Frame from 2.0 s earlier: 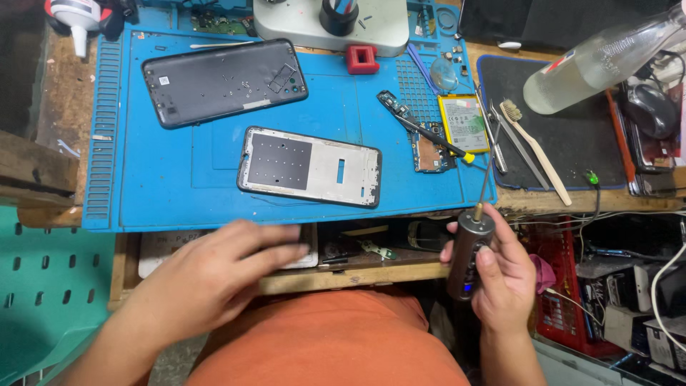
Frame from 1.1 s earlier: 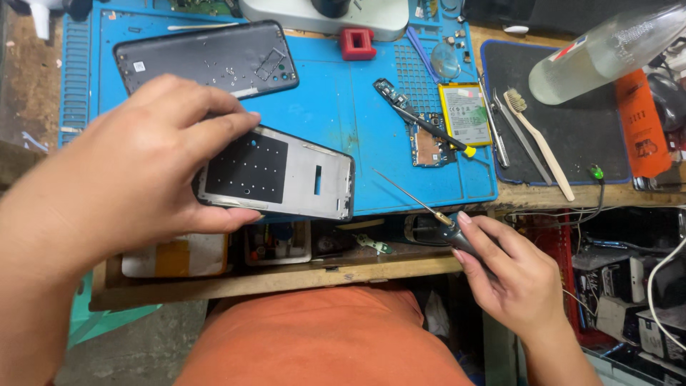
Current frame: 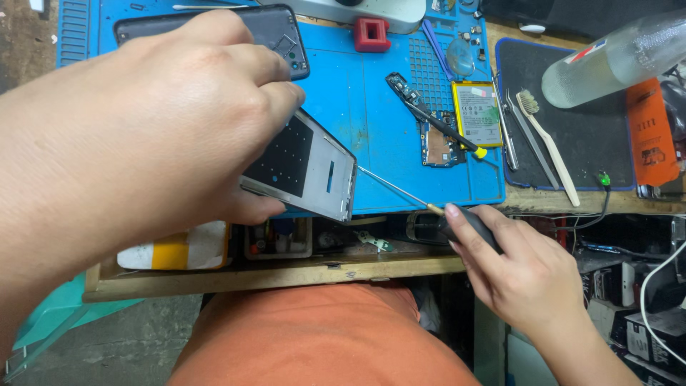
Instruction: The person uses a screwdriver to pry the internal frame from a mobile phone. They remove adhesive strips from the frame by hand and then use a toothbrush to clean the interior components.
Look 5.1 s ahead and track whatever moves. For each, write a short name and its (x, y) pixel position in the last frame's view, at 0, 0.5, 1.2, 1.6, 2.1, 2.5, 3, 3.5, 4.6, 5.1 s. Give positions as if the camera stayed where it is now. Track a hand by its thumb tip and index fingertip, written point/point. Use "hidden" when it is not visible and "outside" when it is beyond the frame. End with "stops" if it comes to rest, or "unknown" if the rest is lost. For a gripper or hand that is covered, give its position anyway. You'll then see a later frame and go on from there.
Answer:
silver and black phone frame: (289, 161) (300, 160) (307, 156) (318, 158) (315, 164) (319, 185) (336, 205) (344, 214) (363, 170) (363, 170)
black electric screwdriver with long tip: (465, 225) (465, 222) (465, 223) (464, 223) (463, 227) (457, 234) (461, 248) (453, 245) (407, 251) (363, 264)
left hand: (261, 212)/(272, 100) (276, 220)/(238, 123) (289, 204)/(230, 116) (298, 215)/(239, 130) (298, 225)/(236, 146) (304, 242)/(247, 169) (323, 259)/(288, 140) (339, 266)/(291, 158) (322, 199)/(334, 160) (305, 217)/(321, 216)
right hand: (459, 247)/(447, 208) (460, 242)/(447, 203) (464, 245)/(447, 205) (457, 248)/(447, 204) (453, 251)/(447, 207) (444, 255)/(445, 211) (449, 268)/(449, 222) (440, 268)/(442, 221) (417, 272)/(413, 223) (378, 282)/(360, 239)

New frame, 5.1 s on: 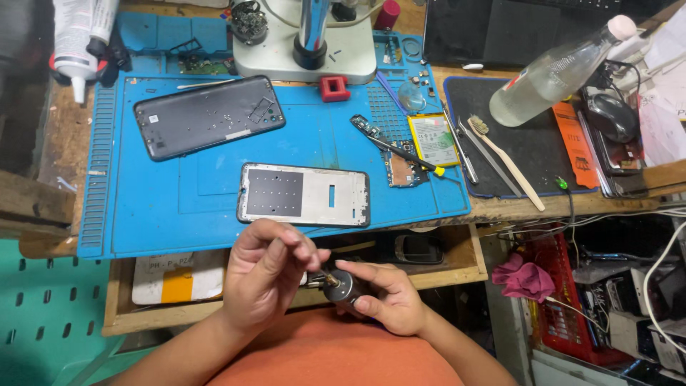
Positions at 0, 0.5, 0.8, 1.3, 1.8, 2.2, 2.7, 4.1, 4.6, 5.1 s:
silver and black phone frame: (303, 196) (303, 196) (303, 196) (303, 196) (303, 196) (303, 196) (287, 192) (316, 189) (306, 193) (276, 197)
black electric screwdriver with long tip: (343, 288) (363, 284) (376, 263) (374, 264) stops
slim silver craft knife: (462, 150) (462, 150) (462, 150) (462, 150) (462, 150) (462, 150) (437, 126) (467, 126) (450, 120) (334, 188)
left hand: (278, 245)/(290, 242) (206, 237)/(223, 230) (168, 211)/(168, 225) (263, 238)/(259, 150) (285, 238)/(270, 156) (285, 240)/(268, 150) (275, 236)/(245, 140) (285, 236)/(248, 132) (283, 238)/(246, 136) (283, 240)/(239, 135)
right hand: (358, 303)/(339, 266) (372, 302)/(357, 271) (382, 272)/(366, 254) (383, 278)/(366, 256) (449, 233)/(441, 222) (468, 158)/(467, 129) (448, 142)/(442, 128) (472, 114)/(477, 112) (455, 108)/(440, 101) (283, 181)/(280, 172)

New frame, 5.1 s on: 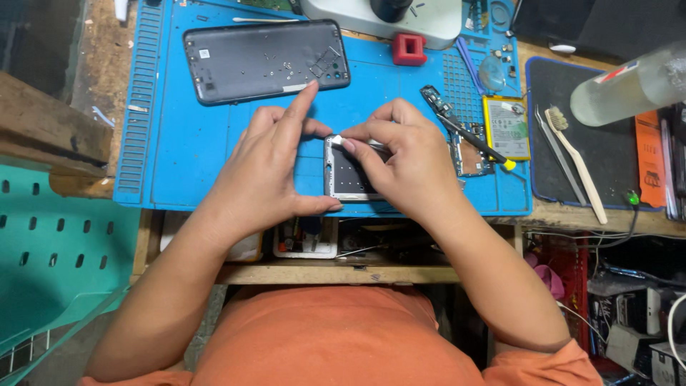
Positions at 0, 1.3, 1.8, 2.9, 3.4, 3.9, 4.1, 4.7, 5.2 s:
silver and black phone frame: (370, 172) (377, 168) (387, 167) stops
slim silver craft knife: (402, 163) (445, 177) (449, 178) (443, 179) (447, 174) (445, 178) (447, 176) (447, 179) (447, 183)
left hand: (333, 210)/(312, 81) (334, 209)/(305, 81) (334, 209)/(308, 80) (337, 210)/(295, 78) (336, 209)/(298, 77) (334, 210)/(300, 80) stops
right hand: (349, 145)/(347, 134) (340, 145)/(340, 135) (340, 150)/(339, 140) (343, 150)/(341, 141) (337, 162)/(332, 150) (341, 155)/(339, 146) (339, 158)/(339, 150) (344, 178)/(338, 165) (341, 168)/(340, 157)

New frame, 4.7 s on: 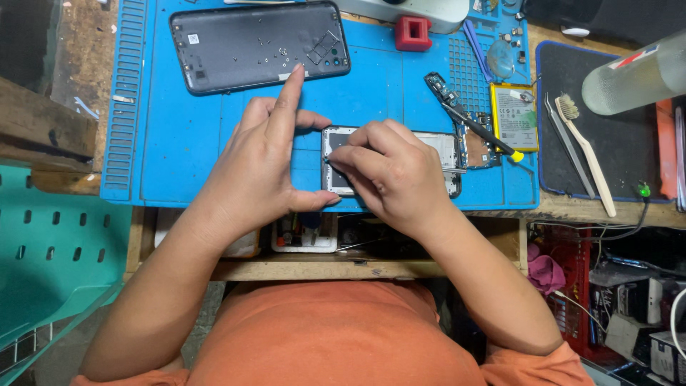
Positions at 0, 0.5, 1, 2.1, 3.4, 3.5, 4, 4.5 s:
slim silver craft knife: (452, 172) (452, 176) (449, 181) (450, 186) (453, 185) (452, 183) (453, 189) (454, 193)
left hand: (333, 202)/(296, 62) (333, 201)/(298, 63) (333, 201)/(297, 65) (331, 201)/(298, 66) (331, 200)/(302, 68) (331, 200)/(302, 68) (332, 199)/(300, 67) (329, 207)/(309, 70)
right hand: (342, 169)/(336, 156) (339, 159)/(338, 147) (338, 158)/(336, 148) (339, 168)/(335, 158) (342, 193)/(333, 182) (341, 194)/(332, 184) (339, 183)/(336, 173) (342, 171)/(339, 161)

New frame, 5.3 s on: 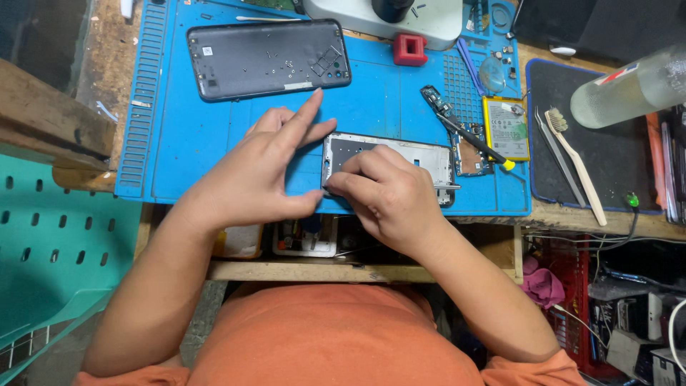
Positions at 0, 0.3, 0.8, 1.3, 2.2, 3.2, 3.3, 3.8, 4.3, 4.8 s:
silver and black phone frame: (388, 169) (387, 170) (388, 170) (386, 172) (380, 171) (386, 177) (389, 178) (370, 179) stops
slim silver craft knife: (445, 187) (444, 177) (447, 182) (441, 171) (500, 131) (516, 223) (508, 213) (473, 167) (458, 158) (456, 159)
left hand: (316, 193)/(318, 87) (328, 168)/(326, 96) (327, 164)/(326, 96) (327, 163)/(324, 94) (325, 162)/(325, 88) (370, 255)/(354, 167) (380, 273)/(367, 185) (335, 252)/(369, 205) (355, 259)/(342, 146) (356, 258)/(343, 146)
right hand: (346, 193)/(331, 184) (348, 193)/(330, 187) (350, 191)/(333, 182) (353, 196)/(330, 188) (394, 169)/(377, 151) (365, 192)/(428, 131) (402, 144)/(423, 117) (373, 122)/(368, 104) (366, 116)/(360, 104) (366, 117)/(360, 104)

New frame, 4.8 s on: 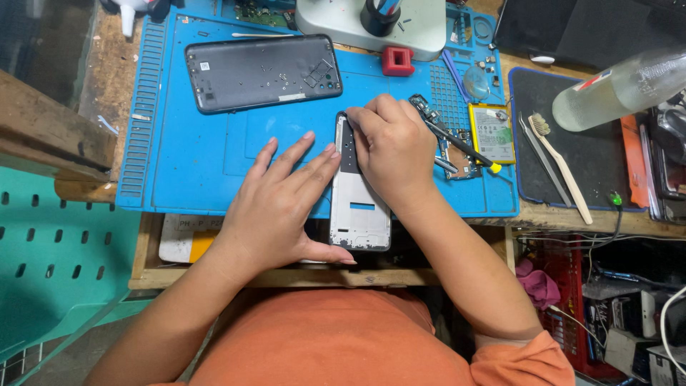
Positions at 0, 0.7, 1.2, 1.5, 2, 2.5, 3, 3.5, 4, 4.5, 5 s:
slim silver craft knife: (444, 164) (453, 146) (451, 158) (448, 159) (448, 146) (450, 156) (454, 186) (450, 170) (447, 157) stops
left hand: (350, 261)/(335, 154) (346, 261)/(322, 130) (349, 260)/(321, 130) unknown
right hand: (356, 126)/(351, 114) (360, 143)/(345, 132) (357, 121)/(356, 114) (353, 122)/(354, 113) (352, 131)/(344, 118) (355, 148)/(344, 139) (353, 186)/(342, 173) (357, 167)/(359, 158) (352, 118)/(353, 112) (349, 128)/(345, 120) (356, 113)/(357, 107)

